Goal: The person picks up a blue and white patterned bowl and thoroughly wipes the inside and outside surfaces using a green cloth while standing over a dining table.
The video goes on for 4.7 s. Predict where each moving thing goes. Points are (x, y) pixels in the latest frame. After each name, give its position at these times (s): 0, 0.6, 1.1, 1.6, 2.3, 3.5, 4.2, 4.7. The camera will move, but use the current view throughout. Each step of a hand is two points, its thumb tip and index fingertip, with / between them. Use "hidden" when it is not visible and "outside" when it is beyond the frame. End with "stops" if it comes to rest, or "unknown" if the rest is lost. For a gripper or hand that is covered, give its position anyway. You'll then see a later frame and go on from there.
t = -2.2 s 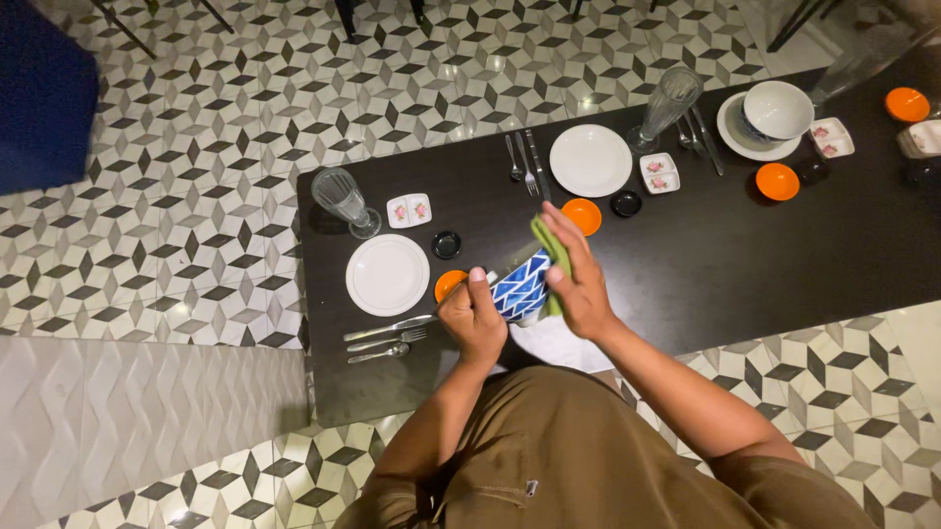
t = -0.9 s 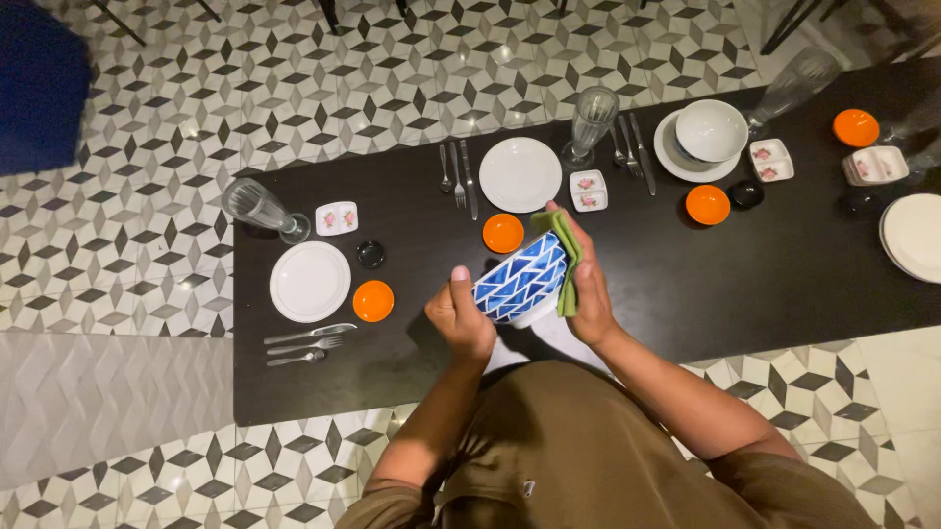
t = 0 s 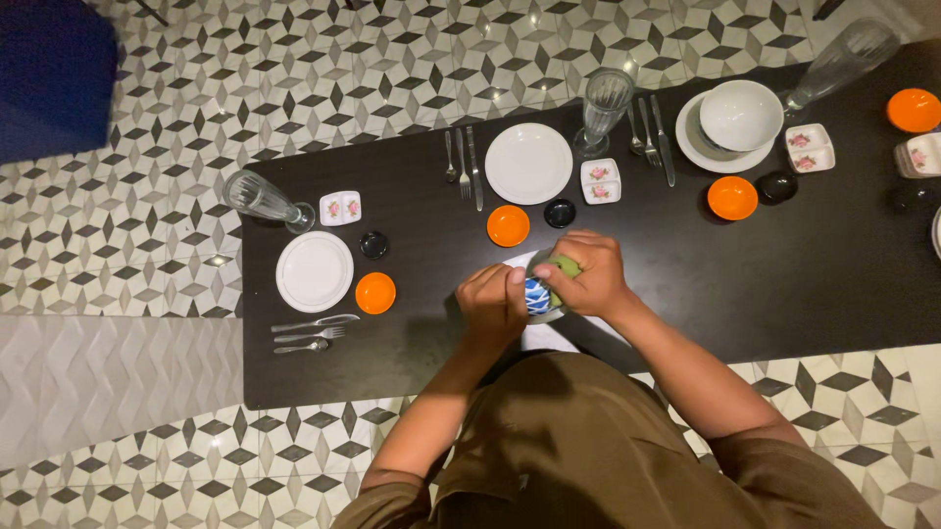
blue and white patterned bowl: (535, 289) (520, 276) (514, 273) (531, 275) (512, 261) (496, 249) (500, 255) (494, 247)
green cloth: (562, 273) (526, 248) (553, 263) (564, 250) (565, 249) (533, 242) (535, 243) (534, 252)
left hand: (516, 267)/(515, 285) (479, 260)/(497, 280) (456, 258)/(480, 293) (491, 267)/(477, 299) (443, 252)/(479, 242) (439, 257)/(474, 233) (442, 254)/(475, 237) (459, 251)/(479, 235)
right hand: (535, 273)/(559, 274) (516, 288)/(509, 244) (568, 275)/(559, 222) (582, 232)/(544, 224) (576, 244)/(552, 217) (509, 291)/(506, 241) (518, 275)/(525, 219) (517, 285)/(524, 237)

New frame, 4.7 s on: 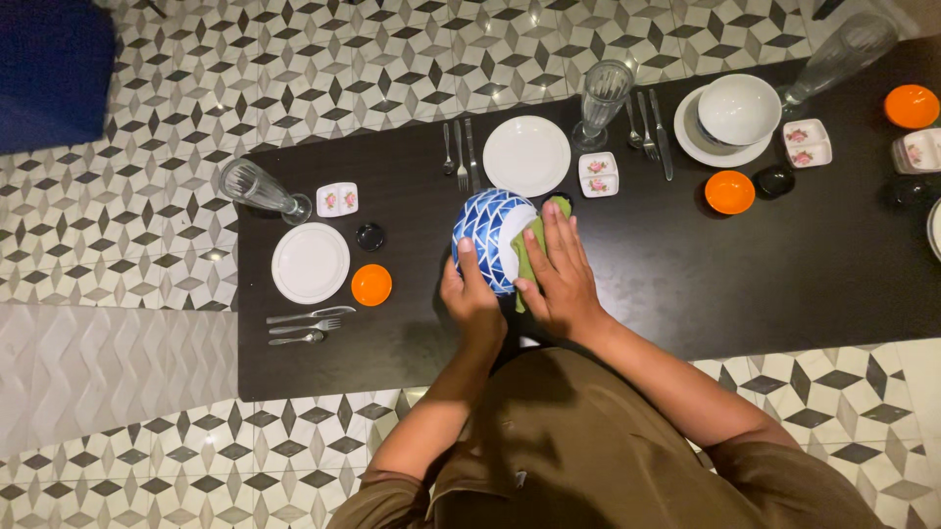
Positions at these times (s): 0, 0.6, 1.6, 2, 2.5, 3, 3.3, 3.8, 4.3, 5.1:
blue and white patterned bowl: (496, 241) (507, 245) (504, 252) (498, 247) (499, 247) (500, 251) (502, 261) (497, 266) (508, 258) (503, 268)
green cloth: (535, 247) (547, 245) (541, 252) (548, 253) (518, 253) (552, 259) (540, 247) (516, 253) (521, 253) (516, 267)
left hand: (460, 244)/(480, 229) (494, 258)/(498, 271) (490, 266)/(497, 280) (437, 251)/(468, 228) (445, 250)/(475, 232) (439, 249)/(472, 230) (449, 256)/(474, 246) (460, 264)/(485, 273) (459, 256)/(492, 258) (462, 264)/(485, 274)
right hand: (518, 280)/(525, 231) (543, 203)/(520, 193) (538, 211)/(519, 201) (562, 234)/(541, 208) (490, 299)/(484, 262) (531, 304)/(534, 268) (557, 262)/(529, 219) (499, 292)/(484, 258) (497, 296)/(489, 259) (495, 295)/(495, 254)

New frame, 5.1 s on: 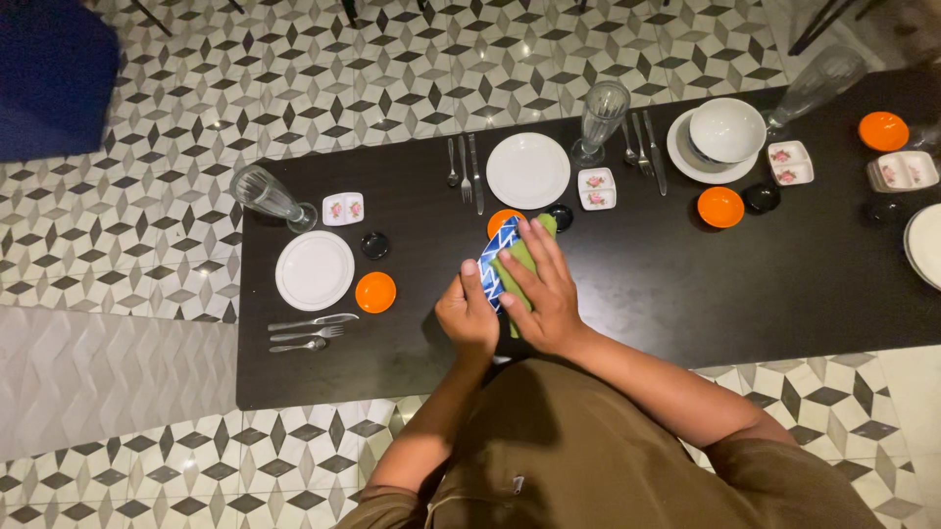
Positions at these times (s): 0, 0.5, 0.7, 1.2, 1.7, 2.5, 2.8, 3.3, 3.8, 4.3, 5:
blue and white patterned bowl: (507, 269) (473, 259) (461, 261) (450, 281) (457, 278) (451, 278) (455, 282) (450, 262) (458, 260) (457, 296) (461, 300)
green cloth: (522, 266) (501, 285) (481, 275) (456, 281) (464, 269) (485, 263) (436, 258) (487, 260) (464, 263) (454, 271) (502, 296)
left hand: (468, 264)/(488, 275) (409, 259)/(449, 238) (397, 261)/(440, 243) (404, 275)/(442, 281) (386, 272)/(425, 271) (388, 258)/(415, 288) (410, 262)/(433, 293) (382, 248)/(416, 244) (400, 253)/(439, 252) (415, 265)/(441, 295) (395, 257)/(416, 287)
right hand: (502, 293)/(502, 252) (511, 291)/(515, 237) (452, 316)/(447, 291) (454, 273)/(455, 230) (456, 264)/(453, 219) (482, 249)/(472, 216) (421, 297)/(412, 251) (486, 256)/(483, 216) (432, 304)/(420, 272) (444, 259)/(435, 235) (503, 246)/(486, 267)

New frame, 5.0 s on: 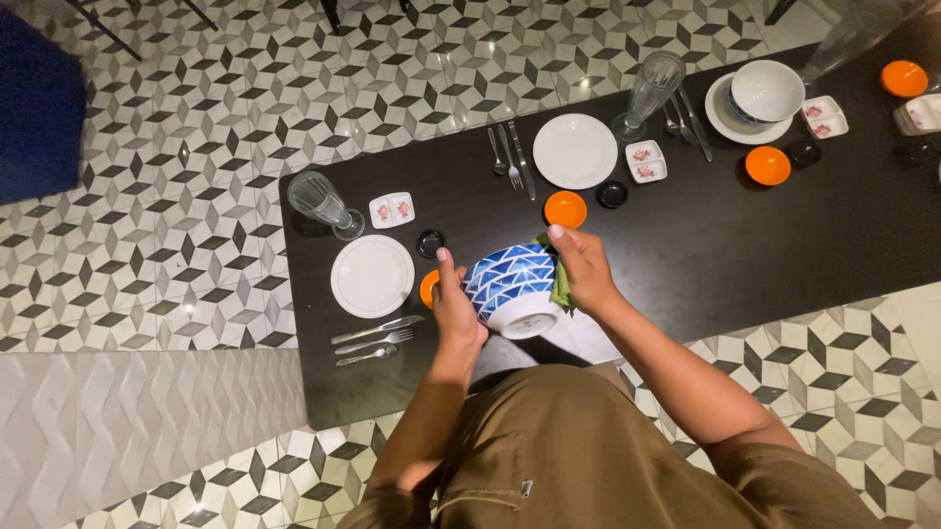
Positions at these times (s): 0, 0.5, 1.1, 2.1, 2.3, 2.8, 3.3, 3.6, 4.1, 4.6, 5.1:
blue and white patterned bowl: (515, 289) (532, 265) (510, 280) (512, 259) (507, 267) (538, 296) (539, 255) (542, 249) (548, 264) (544, 267) (547, 286)
green cloth: (560, 279) (550, 285) (571, 242) (513, 299) (525, 279) (553, 246) (548, 297) (550, 254) (562, 245) (576, 260) (574, 235)
left hand: (438, 255)/(462, 284) (492, 272)/(528, 273) (490, 304)/(488, 261) (496, 287)/(475, 239) (478, 273)/(479, 238) (500, 270)/(529, 272) (523, 257)/(510, 234) (538, 261)/(508, 230) (508, 251)/(519, 237) (505, 247)/(521, 240) (506, 255)/(535, 259)
right hand: (558, 229)/(538, 253) (530, 272)/(555, 278) (570, 277)/(530, 267) (537, 283)/(494, 265) (537, 336)/(500, 293) (580, 334)/(532, 279) (561, 267)/(526, 275) (605, 224)/(528, 238) (572, 321)/(534, 265) (609, 312)/(556, 292) (615, 322)/(560, 256)

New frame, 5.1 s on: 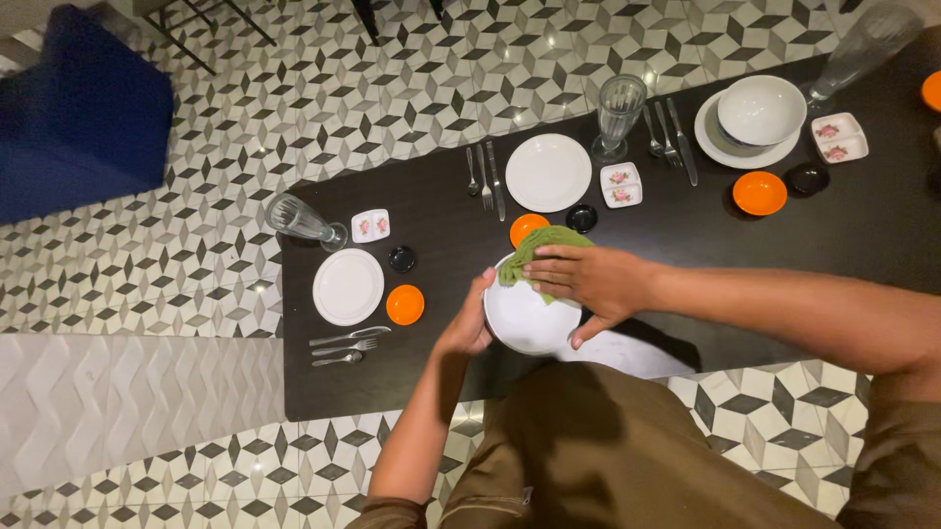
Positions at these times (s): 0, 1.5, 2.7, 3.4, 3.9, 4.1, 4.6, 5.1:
blue and white patterned bowl: (531, 304) (524, 291) (530, 298) (523, 280) (517, 281) (507, 279) (509, 282) (517, 308)
green cloth: (544, 259) (539, 257) (538, 271) (518, 313) (536, 276) (511, 318) (506, 305) (521, 280)
left hand: (488, 272)/(523, 275) (484, 266)/(509, 262) (496, 279)/(511, 267) (484, 274)/(501, 251) (526, 304)/(484, 263) (481, 288)/(473, 256) (465, 281)/(480, 254) (476, 282)/(511, 277)
right hand: (579, 352)/(531, 279) (560, 350)/(516, 282) (546, 350)/(509, 289) (529, 326)/(508, 309) (579, 260)/(508, 274) (538, 330)/(501, 325) (519, 338)/(483, 301) (546, 361)/(501, 287)

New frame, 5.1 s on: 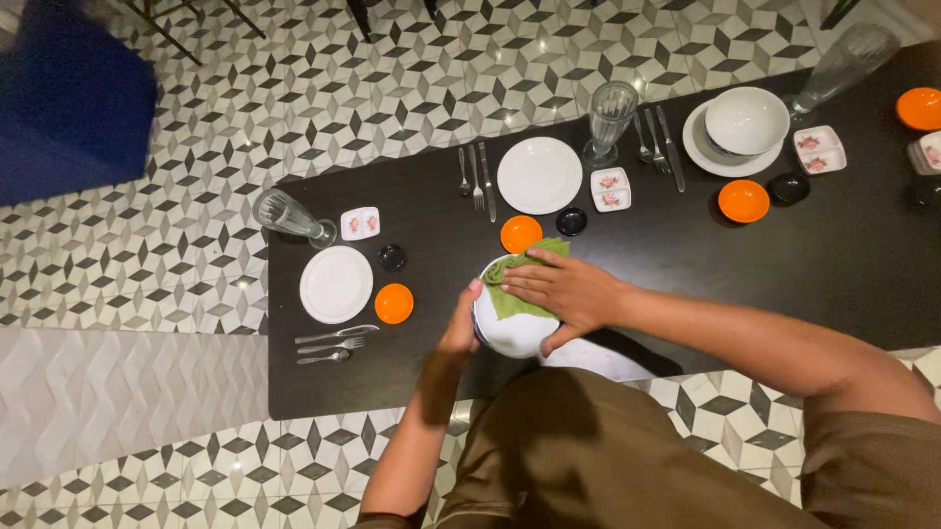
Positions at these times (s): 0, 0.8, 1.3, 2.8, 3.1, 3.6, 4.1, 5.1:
blue and white patterned bowl: (516, 306) (479, 293) (491, 300) (484, 329) (478, 299) (512, 297) (518, 278) (541, 260)
green cloth: (522, 278) (481, 332) (469, 306) (457, 288) (504, 283) (506, 270) (542, 231) (567, 259)
left hand: (475, 279)/(510, 274) (453, 295)/(456, 272) (457, 294)/(476, 282) (455, 312)/(476, 280) (452, 317)/(452, 263) (489, 302)/(490, 256) (491, 294)/(475, 239) (522, 280)/(489, 219)
right hand: (544, 359)/(501, 284) (503, 352)/(473, 319) (475, 354)/(457, 303) (476, 294)/(452, 269) (502, 280)/(508, 269) (537, 269)/(528, 255) (545, 248)/(545, 225) (563, 250)/(562, 248)

